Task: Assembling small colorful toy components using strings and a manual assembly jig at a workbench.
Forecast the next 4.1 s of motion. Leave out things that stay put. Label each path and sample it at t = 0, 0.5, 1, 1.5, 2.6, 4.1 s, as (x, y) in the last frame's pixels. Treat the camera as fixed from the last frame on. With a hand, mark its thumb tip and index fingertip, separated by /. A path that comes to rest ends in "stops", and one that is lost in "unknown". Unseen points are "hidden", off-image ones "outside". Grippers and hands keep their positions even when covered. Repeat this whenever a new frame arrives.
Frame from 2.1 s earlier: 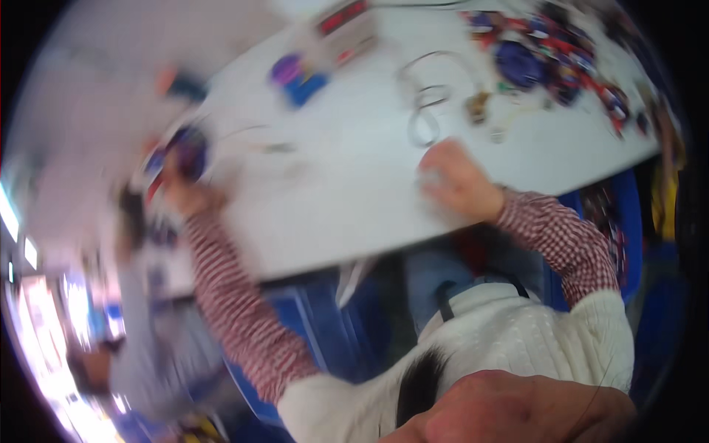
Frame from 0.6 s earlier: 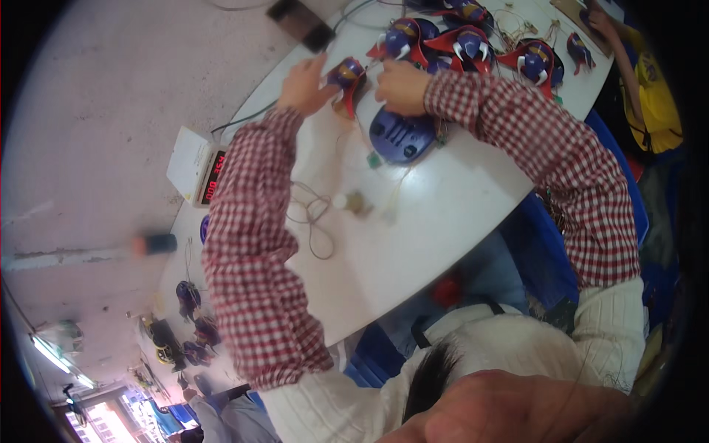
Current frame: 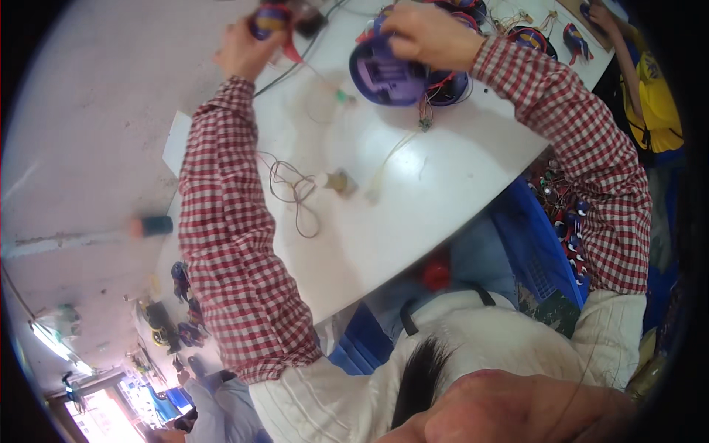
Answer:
purple toy head with red collar: (271, 22) (206, 35) (260, 170) (241, 185) (292, 180) (220, 192)
round purple toy base: (389, 71) (427, 77) (431, 156) (476, 127) (448, 167) (339, 153)
wooden test plug with wires: (337, 183) (337, 183) (337, 183) (337, 183) (337, 183) (364, 142)
left hand: (285, 38)/(259, 20) (225, 56)/(210, 18) (261, 175)/(258, 169) (234, 185)/(226, 187) (300, 188)/(286, 158) (338, 154)/(332, 140)
right hand: (394, 43)/(390, 36) (439, 56)/(429, 56) (416, 125)/(411, 128) (450, 101)/(446, 107) (416, 134)/(411, 139) (373, 142)/(349, 133)

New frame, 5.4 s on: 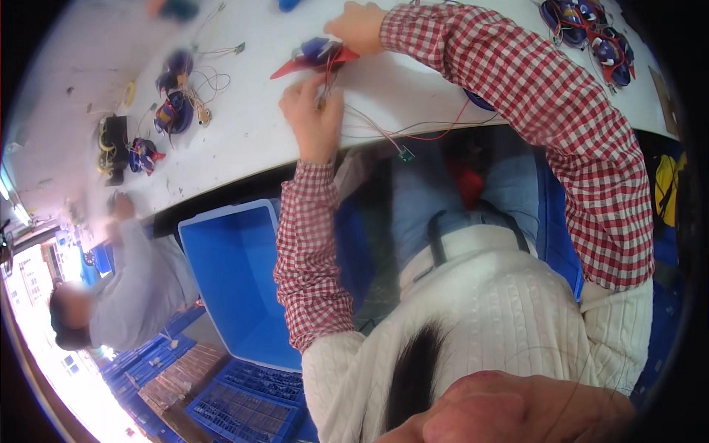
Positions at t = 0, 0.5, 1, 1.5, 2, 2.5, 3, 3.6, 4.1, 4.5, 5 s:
purple toy head with red collar: (318, 53) (282, 46) stops
small green wired circuit board: (405, 154) (405, 154) (410, 128) (381, 152) (378, 164) (387, 174) hidden hidden hidden (397, 156) (405, 158)
left hand: (339, 89)/(322, 78) (287, 63)/(305, 70) (314, 98)/(305, 89) (385, 157)/(395, 145) (375, 171)/(389, 162) (379, 176)/(388, 169) (301, 133)/(297, 118) (265, 104)/(261, 98) (273, 120)/(264, 106) (348, 212)/(338, 198) (317, 168)/(305, 154)
right hand: (298, 49)/(290, 44) (379, 83)/(379, 81) (439, 132)/(421, 116) (407, 169)/(390, 147) (396, 171)/(382, 161) (394, 166)/(384, 148) (342, 183)/(328, 169) (356, 185)/(353, 178) (368, 185)/(367, 179) (391, 186)/(383, 176) (397, 187)/(390, 175)

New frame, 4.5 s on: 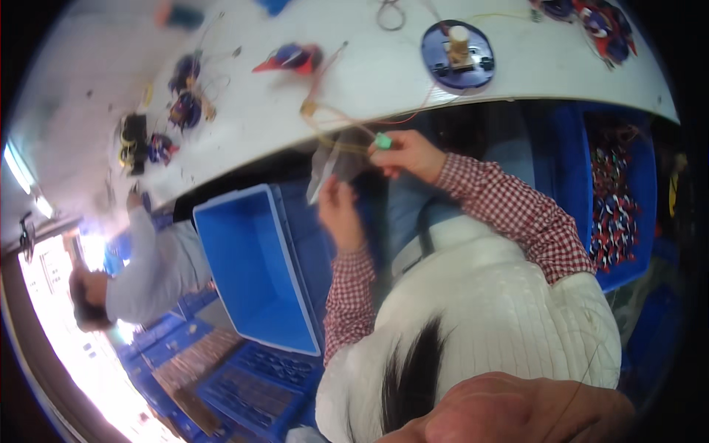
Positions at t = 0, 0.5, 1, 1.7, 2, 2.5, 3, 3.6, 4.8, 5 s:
small green wired circuit board: (382, 142) (386, 141) (377, 150) (365, 155) (366, 156) (367, 153) (368, 150) (369, 150) hidden hidden
left hand: (343, 186)/(335, 175) (318, 148)/(309, 139) (384, 154)/(375, 140) (357, 162)/(356, 152) (360, 162)/(358, 153) unknown
right hand: (375, 162)/(370, 156) (379, 161)/(374, 154) (382, 163)/(377, 152) (385, 157)/(376, 150) (382, 160)/(376, 152) (381, 160)/(378, 155) (381, 156)/(379, 153) (383, 158)/(381, 154) (464, 56)/(463, 33) (453, 59)/(452, 39)

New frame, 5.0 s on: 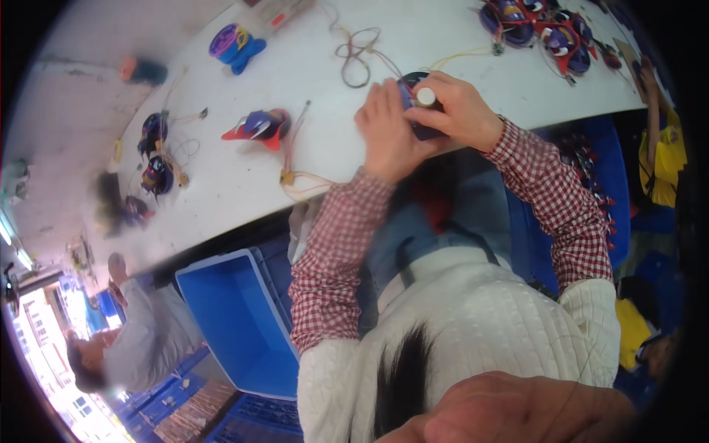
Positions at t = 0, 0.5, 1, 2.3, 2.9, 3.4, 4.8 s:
purple toy head with red collar: (261, 126) (261, 126) (258, 129) (306, 100) (409, 99) (198, 188) hidden
round purple toy base: (421, 107) (425, 106) (418, 94) hidden (434, 114) (232, 174) (158, 148)
wooden test plug with wires: (425, 101) (422, 26) (414, 37) stops
left hand: (441, 141)/(397, 85) (439, 144)/(396, 96) (296, 149)/(256, 138) (303, 109)/(304, 84) (417, 124)/(396, 81) (229, 178)/(219, 164) (324, 112)/(312, 83)
right hand: (419, 113)/(417, 93) (409, 27)/(408, 18) (385, 124)/(371, 107) (363, 118)/(368, 107) (428, 83)/(432, 67) (325, 121)/(311, 103) (506, 59)/(506, 50)

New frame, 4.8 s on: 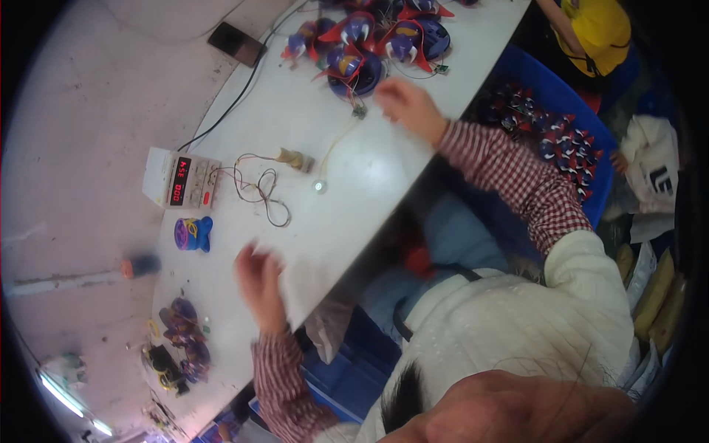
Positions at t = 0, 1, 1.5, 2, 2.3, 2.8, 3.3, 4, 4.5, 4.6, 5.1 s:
wooden test plug with wires: (295, 159) (295, 159) (295, 159) (295, 159) (295, 159) (295, 159) (296, 154) (310, 203) (317, 207) stops
purple toy head with red collar: (346, 63) (333, 89) (297, 277) (266, 337) (253, 286) stops
round purple toy base: (359, 78) (383, 96) (411, 135) (328, 226) (327, 199) (317, 214) (314, 215) (317, 211) (314, 210) (315, 210) (322, 210)
left hand: (268, 261)/(250, 243) (340, 91)/(328, 93) (300, 292)/(294, 263) (287, 335)/(254, 328) (271, 287)/(251, 284) (269, 284)/(250, 284) (316, 272)/(293, 265) (304, 220)/(297, 213) (306, 219)/(297, 212) (306, 219)/(297, 211) (319, 290)/(307, 285)
right hand: (376, 109)/(372, 99) (409, 85)/(397, 78) (434, 124)/(413, 110) (354, 200)/(341, 193) (352, 187)/(341, 193) (334, 175)/(322, 165) (305, 151)/(307, 138) (316, 202)/(302, 194) (318, 206)/(307, 201) (318, 209)/(309, 203) (329, 216)/(322, 198)

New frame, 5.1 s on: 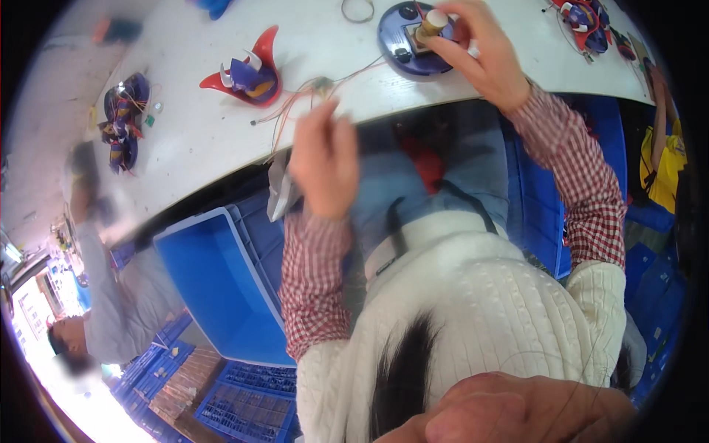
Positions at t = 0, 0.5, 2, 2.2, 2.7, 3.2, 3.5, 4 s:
small round speaker on yellow wires: hidden (345, 139) (390, 162) (391, 159) (394, 162) (374, 164) (354, 157) (359, 151)
left hand: (347, 121)/(337, 105) (335, 166)/(313, 153) (305, 108)/(301, 95) (296, 174)/(283, 160) (298, 169)/(292, 158) (283, 167)/(286, 162) (308, 167)/(309, 162) (327, 158)/(325, 157)
right hand: (434, 50)/(440, 29) (355, 154)/(350, 135) (392, 154)/(383, 154) (394, 151)/(380, 149) (396, 155)/(386, 152) (375, 157)/(367, 152) (345, 168)/(340, 163) (351, 159)/(345, 152)

